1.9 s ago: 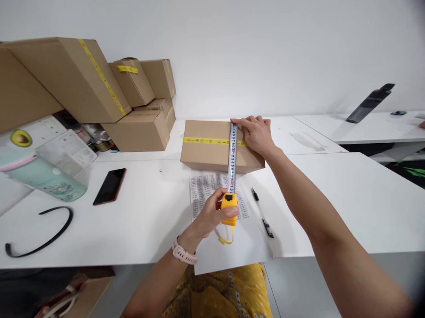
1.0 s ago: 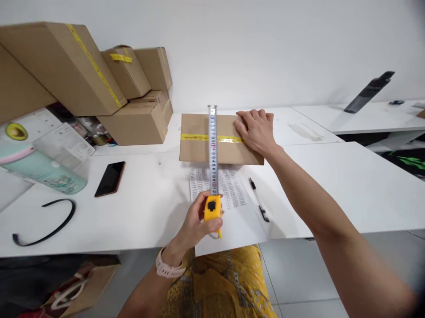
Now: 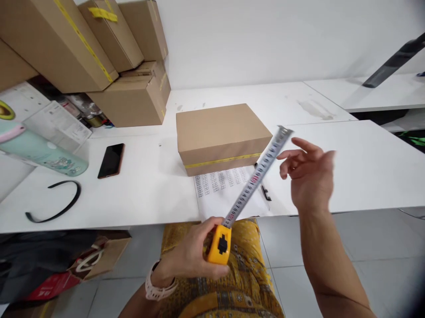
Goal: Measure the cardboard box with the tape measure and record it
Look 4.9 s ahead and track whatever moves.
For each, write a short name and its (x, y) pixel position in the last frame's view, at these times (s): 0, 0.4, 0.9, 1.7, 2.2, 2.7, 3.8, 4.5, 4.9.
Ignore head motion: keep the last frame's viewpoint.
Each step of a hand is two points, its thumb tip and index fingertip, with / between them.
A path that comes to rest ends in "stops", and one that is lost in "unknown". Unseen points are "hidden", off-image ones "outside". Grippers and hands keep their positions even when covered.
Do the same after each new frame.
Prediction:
yellow tape measure: (220, 245) (221, 257) (218, 231) (204, 123) (232, 117) stops
cardboard box with yellow tape: (222, 138) (222, 138) (222, 138) (222, 138) (222, 138) (222, 138) (222, 138) (222, 138) (247, 128)
black and clear pen: (262, 183) (262, 183) (262, 183) (267, 174) (293, 183) (266, 186) (293, 160) (283, 158) (286, 162)
printed sheet of paper: (229, 187) (229, 187) (229, 187) (229, 187) (226, 191) (232, 185) (249, 186) stops
left hand: (227, 273)/(227, 229) (227, 286)/(231, 241) (229, 252)/(213, 199) (209, 131)/(211, 112) (219, 228)/(216, 200) (216, 209)/(220, 194) (241, 231)/(247, 204) (221, 189)/(219, 171) (215, 166)/(211, 144)
right hand: (319, 149)/(289, 144) (313, 172)/(302, 167) (244, 207)/(238, 202) (268, 177)/(266, 170) (294, 181)/(290, 172) (258, 188)/(259, 187) (283, 151)/(285, 152) (270, 157)/(277, 154) (271, 160)/(278, 155)

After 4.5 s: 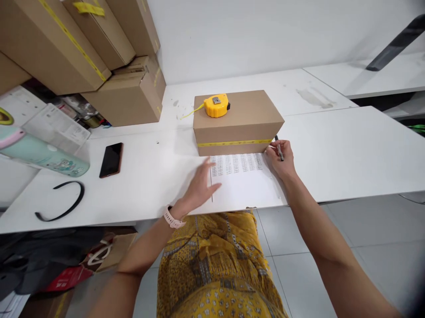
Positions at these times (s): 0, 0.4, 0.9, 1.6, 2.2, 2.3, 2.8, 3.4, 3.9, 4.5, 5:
cardboard box with yellow tape: (236, 123) (240, 122) (246, 127) stops
black and clear pen: (279, 149) (282, 153) (287, 157) (261, 185) (249, 168) (248, 169) (245, 166) stops
left hand: (219, 182)/(216, 164) (211, 160)/(207, 139) (214, 169)/(204, 148) (231, 210)/(230, 190) (237, 210)/(233, 190) stops
right hand: (266, 148)/(274, 146) (267, 151)/(275, 146) (275, 158)/(282, 149) (254, 179)/(246, 172) (226, 169)/(231, 173) (226, 169)/(230, 172) (225, 171)/(231, 175) stops

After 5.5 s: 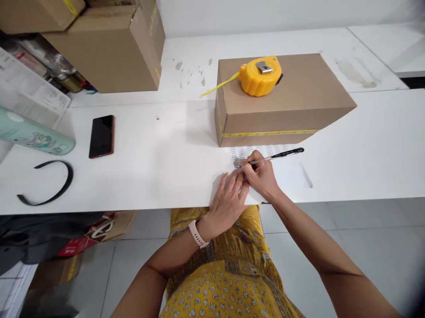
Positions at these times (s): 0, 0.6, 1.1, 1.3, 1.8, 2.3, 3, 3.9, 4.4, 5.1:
yellow tape measure: (261, 76) (261, 76) (261, 76) (261, 76) (261, 76) (261, 76) (261, 76) (261, 76) (305, 61) (202, 65)
black and clear pen: (271, 157) (272, 157) (270, 158) (270, 157) (272, 157) (272, 157) (273, 157) (340, 189) stops
left hand: (249, 202)/(246, 180) (249, 203)/(247, 180) (249, 202)/(247, 180) (248, 201)/(246, 180) (248, 203)/(246, 180) (249, 202)/(246, 180) (249, 203)/(247, 180) (259, 139)/(254, 118) (332, 52)/(304, 62) (223, 32)/(219, 56)
right hand: (242, 162)/(249, 167) (244, 162)/(249, 166) (244, 162)/(248, 166) (244, 163)/(249, 166) (245, 162)/(249, 166) (245, 163)/(250, 166) (246, 162)/(251, 165) (303, 163)/(298, 148) (391, 131)/(373, 121) (366, 57)/(384, 65)

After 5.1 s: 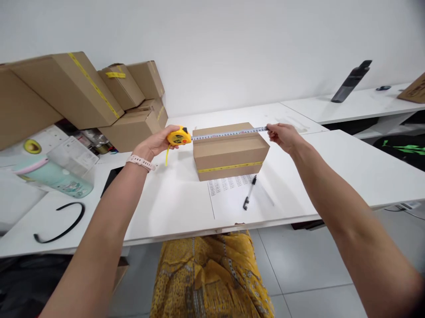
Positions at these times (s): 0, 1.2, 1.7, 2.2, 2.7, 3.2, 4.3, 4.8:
yellow tape measure: (179, 137) (245, 184) (243, 175) (192, 181) (186, 140) (226, 177) (241, 188) (222, 199)
cardboard box with yellow tape: (229, 151) (229, 151) (229, 151) (229, 151) (228, 137) (225, 135) stops
left hand: (184, 127)/(187, 133) (252, 175)/(250, 178) (253, 164)/(250, 171) (204, 185)/(194, 174) (193, 131)/(189, 133) (239, 175)/(229, 172) (253, 190)/(241, 183) (236, 209)/(224, 188)
right hand: (265, 126)/(271, 129) (225, 120)/(226, 123) unknown

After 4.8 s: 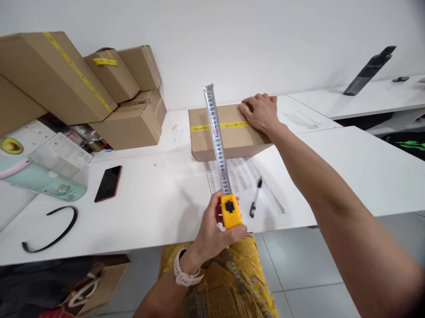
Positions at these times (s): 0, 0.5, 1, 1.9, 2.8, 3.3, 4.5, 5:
yellow tape measure: (230, 212) (211, 236) (220, 252) (222, 146) (219, 137) stops
cardboard box with yellow tape: (229, 133) (228, 156) (229, 147) stops
black and clear pen: (256, 196) (256, 196) (256, 196) (254, 197) (256, 207) (243, 203) (246, 189) (245, 190)
printed sheet of paper: (242, 187) (242, 187) (242, 187) (242, 187) (237, 198) stops
left hand: (247, 225)/(231, 196) (224, 251)/(213, 220) (233, 283)/(219, 216) (237, 172)/(229, 143) (233, 227)/(228, 205) stops
right hand: (242, 102)/(241, 101) (252, 166)/(252, 155) (268, 196)/(260, 193) (252, 197)/(251, 197) (259, 213)/(250, 197) (241, 197)/(242, 205) (222, 191)/(228, 194) (222, 192)/(228, 196)

